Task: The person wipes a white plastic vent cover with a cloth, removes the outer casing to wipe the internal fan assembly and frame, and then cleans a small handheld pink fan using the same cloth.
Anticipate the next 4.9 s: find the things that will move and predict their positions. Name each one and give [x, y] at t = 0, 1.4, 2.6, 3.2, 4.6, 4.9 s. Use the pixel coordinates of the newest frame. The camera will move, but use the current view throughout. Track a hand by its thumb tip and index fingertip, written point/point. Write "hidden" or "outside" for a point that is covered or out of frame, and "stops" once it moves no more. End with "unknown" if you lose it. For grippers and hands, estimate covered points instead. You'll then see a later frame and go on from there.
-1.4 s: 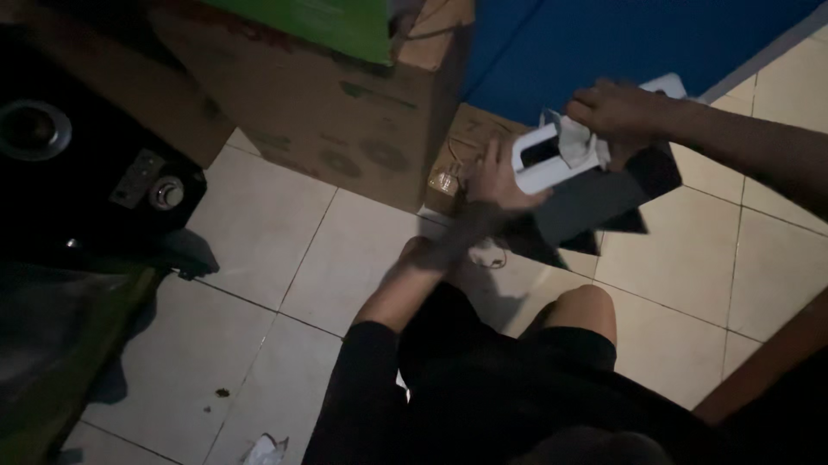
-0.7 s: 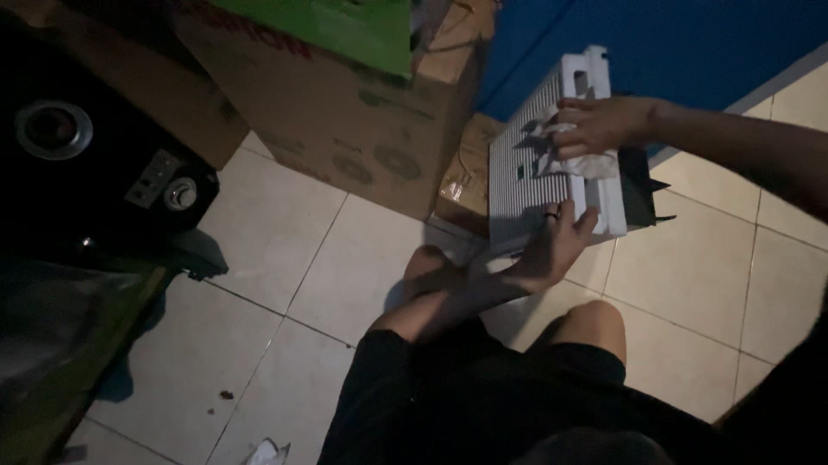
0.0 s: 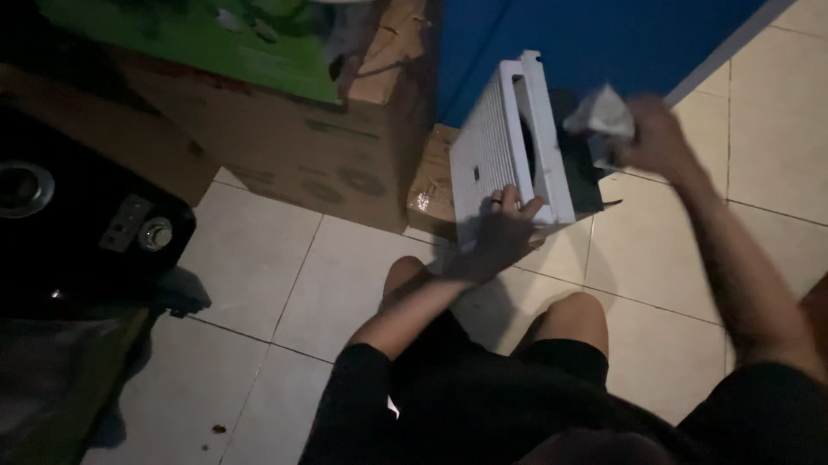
square exhaust fan with white grille: [523, 152] [534, 168] [530, 163] [532, 156] [537, 169] [535, 166]
white cloth: [602, 116] [567, 137] [559, 203] [554, 221] [546, 124] [627, 159]
left hand: [541, 239]/[543, 198] [533, 167]/[550, 138] [528, 120]/[534, 113] [510, 132]/[525, 116] [476, 107]/[492, 108] [481, 106]/[496, 106]
right hand: [602, 139]/[611, 112] [571, 143]/[567, 115] [520, 222]/[519, 202] [540, 234]/[538, 219] [509, 137]/[520, 102] [607, 158]/[624, 144]

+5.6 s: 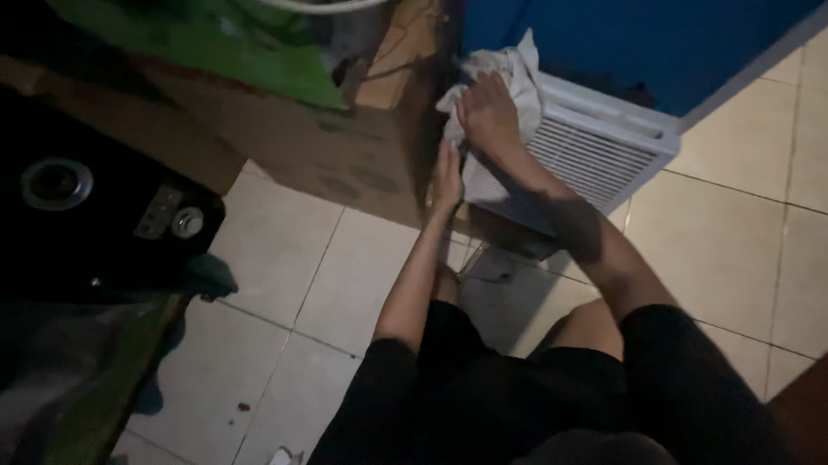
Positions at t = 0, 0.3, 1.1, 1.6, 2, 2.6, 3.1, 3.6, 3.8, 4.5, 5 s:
square exhaust fan with white grille: [567, 145] [562, 140] [565, 137] [568, 141] [564, 143] [576, 170] [561, 139] [553, 138] [554, 140] [557, 147] [562, 154]
white cloth: [498, 83] [475, 171] [467, 162] [492, 136] [458, 179] [661, 226] [600, 220] [595, 207] [599, 234] [495, 232] [510, 235]
left hand: [452, 148]/[449, 132] [435, 173]/[441, 157] [429, 181]/[445, 171] [444, 188]/[451, 175] [431, 197]/[433, 176] [563, 129]/[560, 98] [517, 98]/[519, 78] [518, 94]/[515, 76] [518, 94]/[514, 77] [523, 96]/[519, 76] [533, 100]/[528, 79]
right hand: [468, 102]/[477, 97] [448, 194]/[443, 180] [459, 194]/[454, 171] [448, 161]/[450, 147] [446, 213]/[446, 200] [644, 236]/[660, 212] [606, 222]/[617, 210] [596, 216]/[613, 204] [582, 228]/[587, 225] [537, 216]/[527, 216] [514, 194]/[500, 190]

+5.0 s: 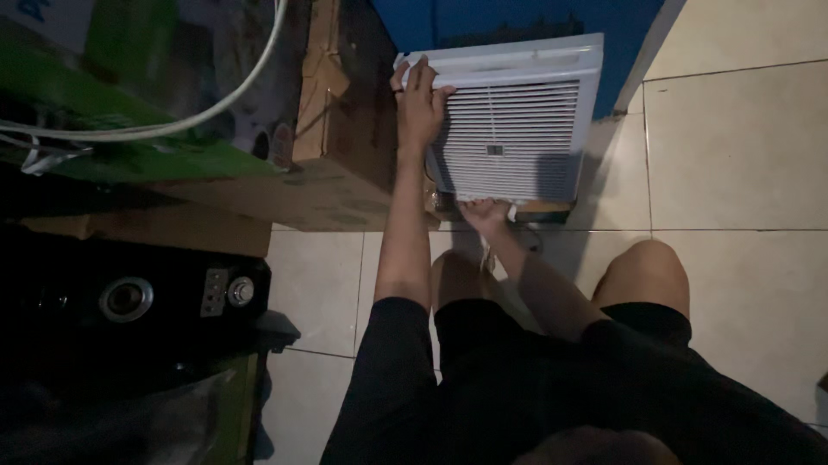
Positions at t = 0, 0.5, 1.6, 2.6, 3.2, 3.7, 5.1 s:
square exhaust fan with white grille: [502, 119] [500, 118] [501, 122] [512, 128] [507, 131] [511, 134] [511, 125]
white cloth: [505, 211] [539, 206] [558, 185] [504, 194] [564, 203] [485, 214] [560, 213]
left hand: [448, 88]/[435, 72] [442, 85]/[431, 71] [452, 94]/[433, 78] [459, 96]/[444, 79] [455, 97]/[443, 80] [454, 99]/[448, 92] [450, 93]/[446, 82]
right hand: [490, 171]/[475, 173] [562, 179]/[566, 173] [539, 189]/[534, 178] [499, 206]/[498, 189] [510, 210]/[511, 194] [487, 208]/[487, 194] [545, 223]/[540, 214]

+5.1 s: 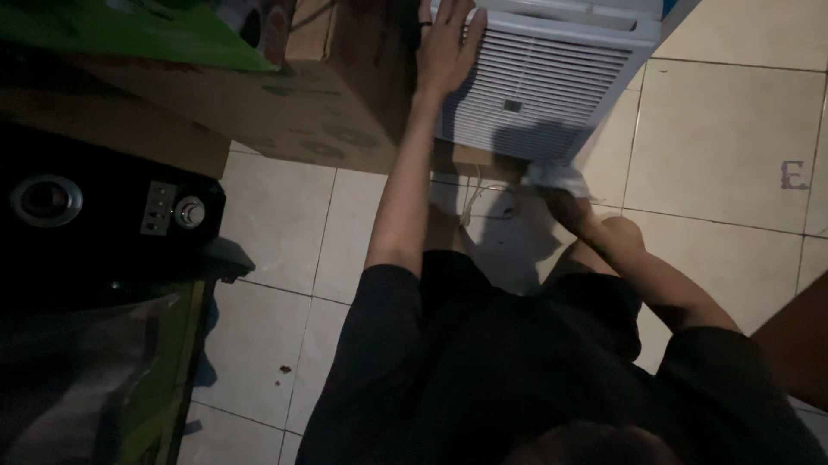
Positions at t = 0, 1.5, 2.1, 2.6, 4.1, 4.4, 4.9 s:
square exhaust fan with white grille: [538, 72] [535, 80] [536, 80] [534, 80] [538, 73] [537, 61] [522, 67]
white cloth: [556, 178] [513, 163] [497, 145] [468, 144] [593, 114] outside outside
left hand: [481, 18]/[475, 4] [404, 108]/[430, 92] [397, 107]/[433, 97] [396, 109]/[432, 99] [463, 73]/[437, 38] [494, 7]/outside [470, 65]/[473, 50]
right hand: [539, 186]/[536, 177] [503, 181]/[501, 169] [477, 175]/[475, 163] [446, 165]/[447, 154] [511, 72]/[517, 55] [503, 9]/outside outside

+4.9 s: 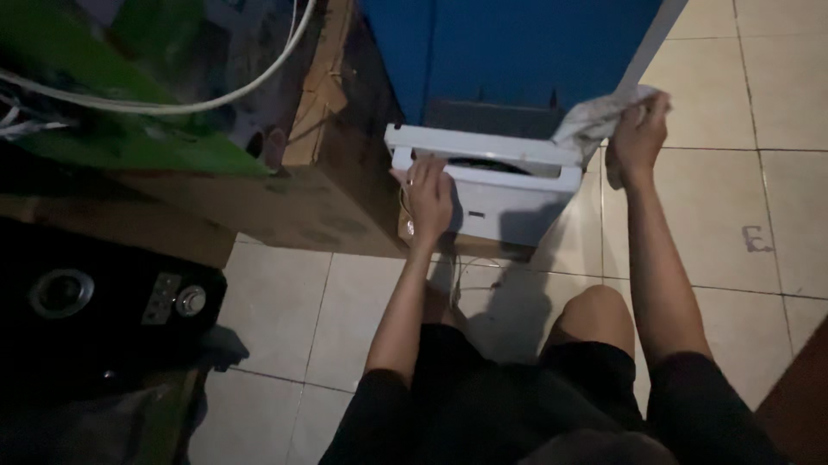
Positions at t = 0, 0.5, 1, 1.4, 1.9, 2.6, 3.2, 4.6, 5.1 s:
square exhaust fan with white grille: [486, 174] [478, 204] [473, 270] [464, 283] [478, 290] [507, 223] [482, 199] [478, 198] [492, 205]
white cloth: [598, 119] [558, 170] [561, 244] [559, 247] [564, 222] [599, 242] [580, 202] [557, 185] [588, 260]
left hand: [445, 175]/[447, 163] [446, 229]/[436, 226] [427, 280]/[403, 301] [413, 326]/[409, 318] [423, 332]/[425, 323] [432, 210]/[437, 204] [418, 184]/[427, 184] [403, 186]/[420, 184] [418, 194]/[427, 193]
right hand: [635, 106]/[642, 101] [543, 165]/[547, 181] [548, 260]/[565, 237] [565, 219]/[560, 223] [570, 223]/[554, 243] [623, 241]/[593, 238] [598, 182]/[587, 186] [566, 211]/[553, 209] [576, 278]/[582, 274]

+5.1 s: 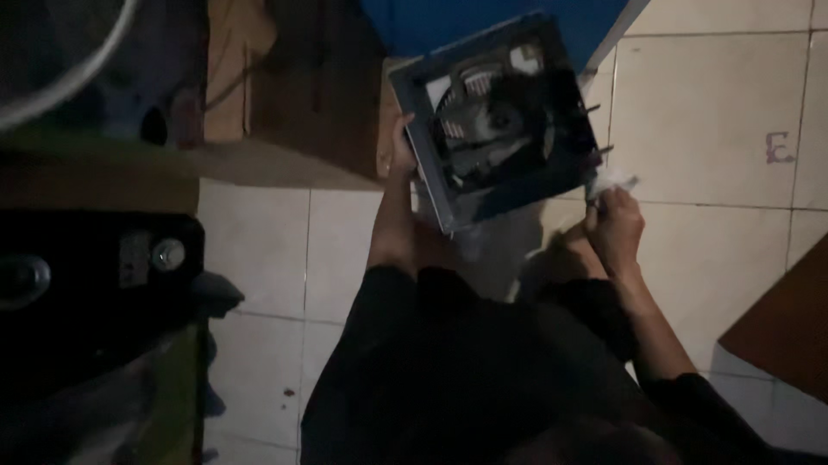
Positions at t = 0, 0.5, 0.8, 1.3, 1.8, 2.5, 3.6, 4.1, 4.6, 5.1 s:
square exhaust fan with white grille: [497, 121] [499, 127] [499, 127] [501, 134] [505, 139] [509, 138] [504, 134] [506, 137] [507, 130] [508, 128]
white cloth: [608, 185] [579, 190] [508, 210] [510, 212] [463, 239] [485, 230] [510, 212] [580, 190] [579, 116] [487, 179]
left hand: [408, 115]/[419, 111] [410, 116]/[422, 115] [413, 116]/[428, 116] [411, 130]/[422, 123] [421, 135]/[423, 134] [423, 133]/[424, 133] [417, 131]/[421, 127] [423, 130]/[426, 126] [422, 124]/[424, 120] [423, 126]/[424, 119]
right hand: [593, 206]/[600, 201] [565, 223]/[568, 214] [507, 230]/[510, 218] [518, 213]/[512, 196] [478, 246]/[458, 235] [502, 245]/[482, 219] [521, 228]/[495, 200] [615, 183]/[596, 170] [617, 129]/[603, 100] [491, 196]/[484, 173]

